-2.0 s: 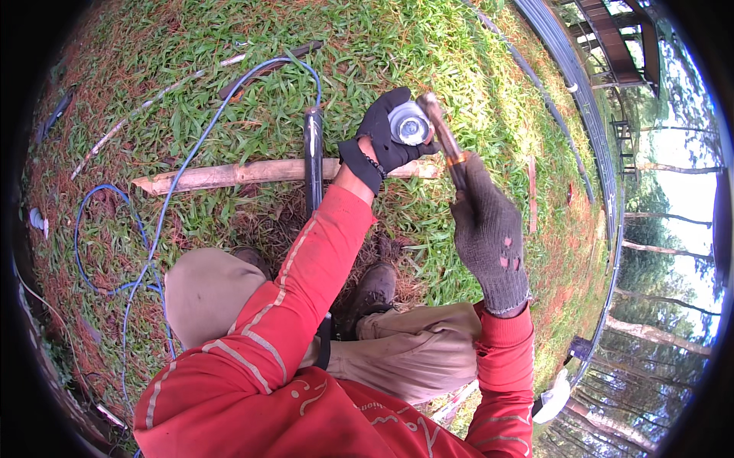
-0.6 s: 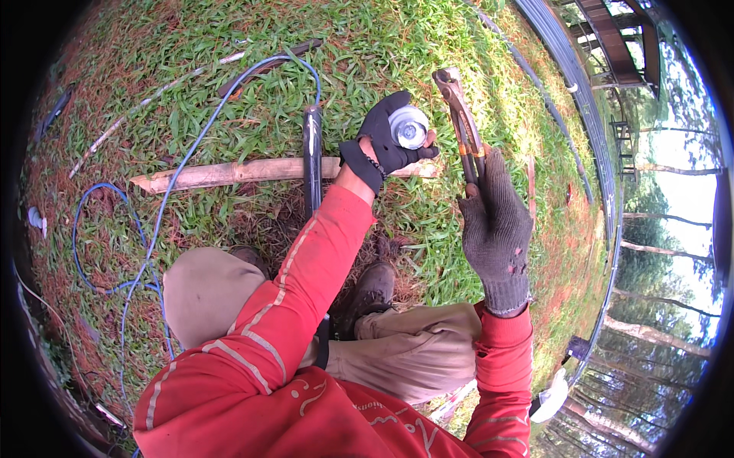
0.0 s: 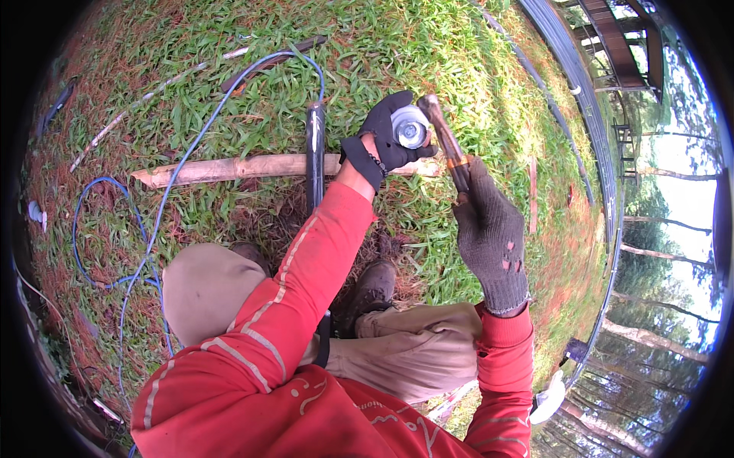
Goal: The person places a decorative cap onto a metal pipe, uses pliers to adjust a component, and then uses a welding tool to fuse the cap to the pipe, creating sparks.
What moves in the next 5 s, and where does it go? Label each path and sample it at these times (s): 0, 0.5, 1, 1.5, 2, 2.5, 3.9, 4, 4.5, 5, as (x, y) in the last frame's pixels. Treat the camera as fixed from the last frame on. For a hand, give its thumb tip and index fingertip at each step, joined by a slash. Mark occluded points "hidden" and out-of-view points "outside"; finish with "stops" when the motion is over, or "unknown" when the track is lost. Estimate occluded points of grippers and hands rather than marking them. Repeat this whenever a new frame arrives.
gray decorative finial cap: (411, 127) (412, 124) (405, 123) (405, 127) (410, 128) (409, 129) (387, 92) (377, 67) (295, 62) (291, 78)
rusty pliers with orange bands: (447, 141) (459, 133) (433, 146) (438, 145) (456, 126) (438, 151) (478, 150) (455, 174) (390, 222) (390, 222)
left hand: (401, 96)/(413, 102) (396, 91)/(419, 102) (400, 95)/(411, 100) (396, 94)/(411, 103) (407, 97)/(417, 107) (405, 99)/(415, 106) (381, 61)/(389, 70) (378, 37)/(382, 45) (304, 52)/(307, 54) (292, 69)/(301, 70)
right hand: (467, 199)/(469, 161) (475, 195)/(481, 160) (464, 196)/(467, 158) (465, 200)/(465, 162) (471, 192)/(475, 153) (463, 200)/(464, 163) (482, 195)/(488, 171) (459, 207)/(461, 192) (400, 200)/(406, 184) (315, 96)/(320, 99)

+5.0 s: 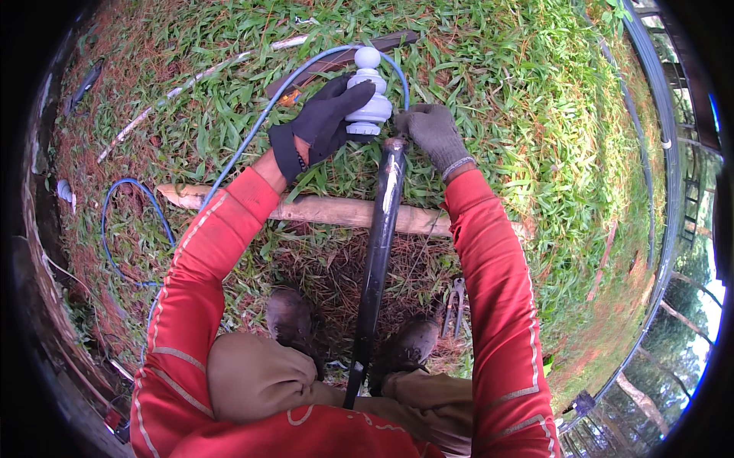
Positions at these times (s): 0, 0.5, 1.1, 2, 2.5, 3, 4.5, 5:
gray decorative finial cap: (367, 97) (386, 99) (399, 110) (401, 114) (402, 114) (407, 114) (398, 115) (398, 115)
flat metal ground bar on blue cable: hidden (443, 69) (440, 84) (440, 85) (440, 85) (440, 85) (420, 225) (334, 257)
left hand: (368, 85)/(383, 85) (390, 89)/(394, 88) (412, 103)/(408, 102) (405, 108)/(412, 111) (403, 106)/(415, 108) (398, 104)/(413, 106) (251, 306)/(252, 297) (336, 301)/(341, 286)
right hand: (399, 118)/(404, 119) (437, 61)/(448, 59) (443, 131)/(455, 122) (378, 260)/(402, 226) (375, 260)/(397, 232) (435, 141)/(450, 151) (370, 290)/(352, 243) (311, 309)/(320, 288)

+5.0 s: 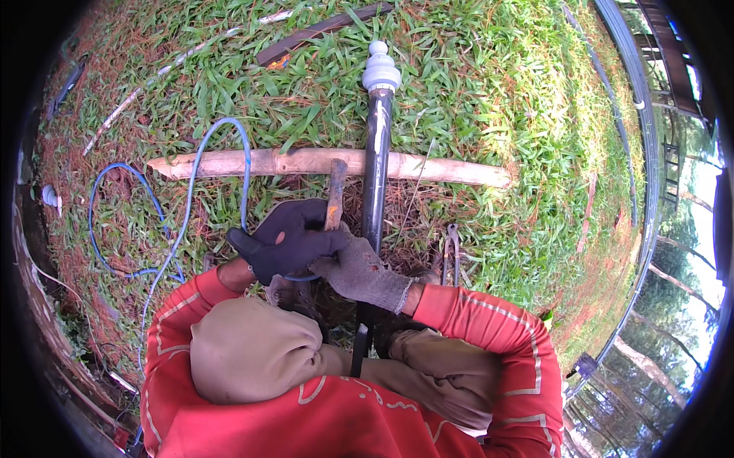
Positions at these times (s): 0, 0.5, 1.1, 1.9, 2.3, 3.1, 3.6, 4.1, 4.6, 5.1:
black metal pipe: (373, 212) (374, 215) (379, 211) (388, 185) (370, 228) stops
flat metal ground bar on blue cable: (335, 195) (332, 161) (356, 164) (353, 169) (353, 169) (353, 169) hidden hidden hidden hidden
welding electrode holder with blue cable: hidden hidden hidden (191, 304) (207, 284) hidden (654, 142) (509, 179) (564, 190) (588, 256)
left hand: (340, 240)/(342, 229) (313, 188)/(311, 162) (334, 184)/(345, 158) (143, 211)/(127, 198) (219, 303)/(201, 293) (166, 190)/(164, 136) (624, 277)/(626, 191) (590, 213)/(561, 207) (632, 449)/(659, 185) unknown
right hand: (314, 258)/(320, 238) (362, 254)/(382, 236) (362, 265)/(371, 235) (373, 257)/(379, 234) (412, 217)/(413, 223) (379, 266)/(440, 159) (531, 265)/(573, 148) (507, 270)/(574, 188) (547, 246)/(621, 220) (552, 254)/(601, 232)

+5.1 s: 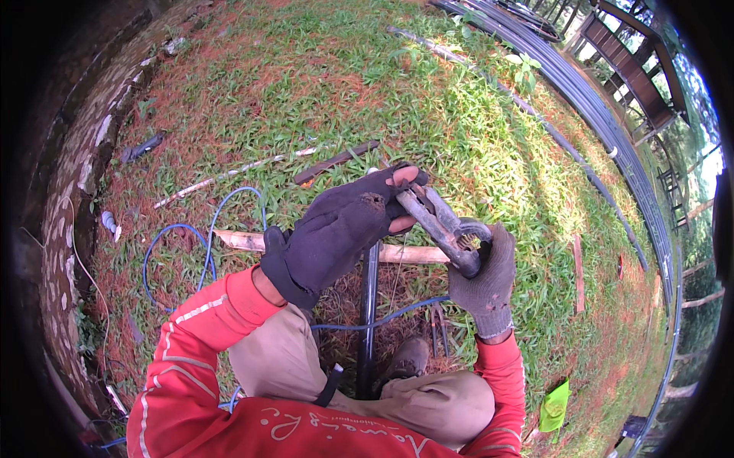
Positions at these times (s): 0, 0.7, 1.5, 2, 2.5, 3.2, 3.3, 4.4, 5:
rusty pliers with orange bands: (438, 329) (438, 329) (438, 329) (438, 329) (438, 329) (438, 329) (438, 329) (507, 272) outside
welding electrode holder with blue cable: (442, 227) (459, 221) (451, 301) hidden hidden (436, 237) (449, 229) (395, 209) (392, 199)
left hand: (362, 200)/(414, 172) (371, 176)/(393, 161) (355, 171)/(340, 168) (412, 198)/(401, 182) (411, 215)/(406, 195) (399, 220)/(395, 185) (386, 208)/(373, 175) (394, 220)/(393, 217) (407, 212)/(399, 216)
right hand: (463, 261)/(481, 228) (465, 266)/(497, 223) (417, 294)/(415, 287) (336, 237)/(332, 230) (338, 230)/(334, 224) (418, 247)/(411, 238) (440, 246)/(430, 236) (476, 290)/(484, 283) outside

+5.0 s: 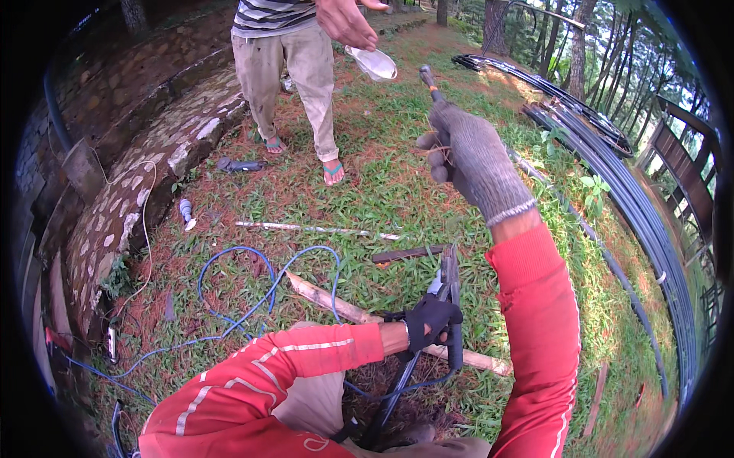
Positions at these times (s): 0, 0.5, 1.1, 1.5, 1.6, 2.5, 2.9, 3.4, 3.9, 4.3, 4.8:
welding electrode holder with blue cable: (452, 303) (448, 303) (482, 317) (494, 345) (488, 351) (465, 351) (464, 346) (453, 342) stops
left hand: (460, 316)/(452, 318) (459, 317)/(451, 314) (466, 332)/(470, 332) (442, 269)/(433, 273) (444, 268)/(434, 275) (452, 275)/(450, 279) (448, 273)/(446, 281) (446, 278)/(446, 285) (445, 280)/(441, 287) (447, 278)/(443, 286) (447, 279)/(435, 287)
right hand: (434, 108)/(431, 128) (386, 91)/(383, 108) (469, 370)/(456, 354) (467, 379)/(474, 369) (468, 383)/(473, 376) (458, 382)/(471, 371) (460, 379)/(475, 364) (455, 380)/(465, 355) stops

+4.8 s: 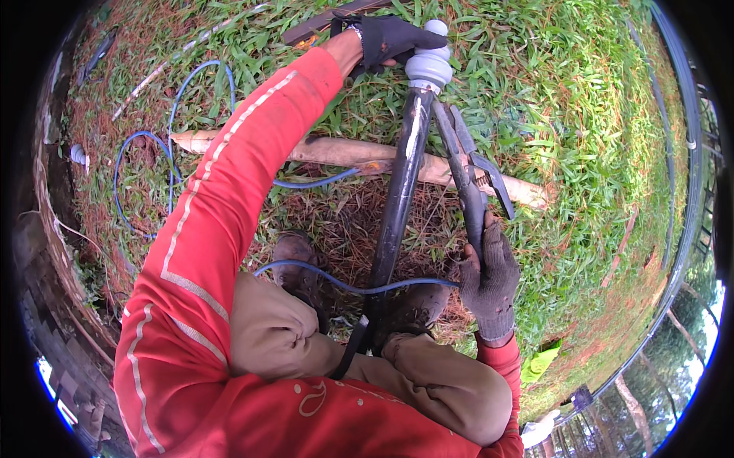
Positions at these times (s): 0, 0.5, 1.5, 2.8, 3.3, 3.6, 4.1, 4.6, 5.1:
left hand: (440, 45)/(420, 60) (440, 44)/(417, 59) (450, 44)/(420, 53) (444, 42)/(433, 52) (448, 42)/(437, 50) (443, 45)/(426, 45) (437, 43)/(419, 47) (432, 38)/(416, 54) (431, 38)/(409, 52)
right hand: (474, 253)/(493, 210) (472, 248)/(488, 210) (476, 250)/(495, 209) (472, 247)/(489, 206) (474, 249)/(492, 210) (471, 244)/(489, 207) (474, 248)/(494, 211) (466, 254)/(481, 220) (463, 251)/(474, 216)

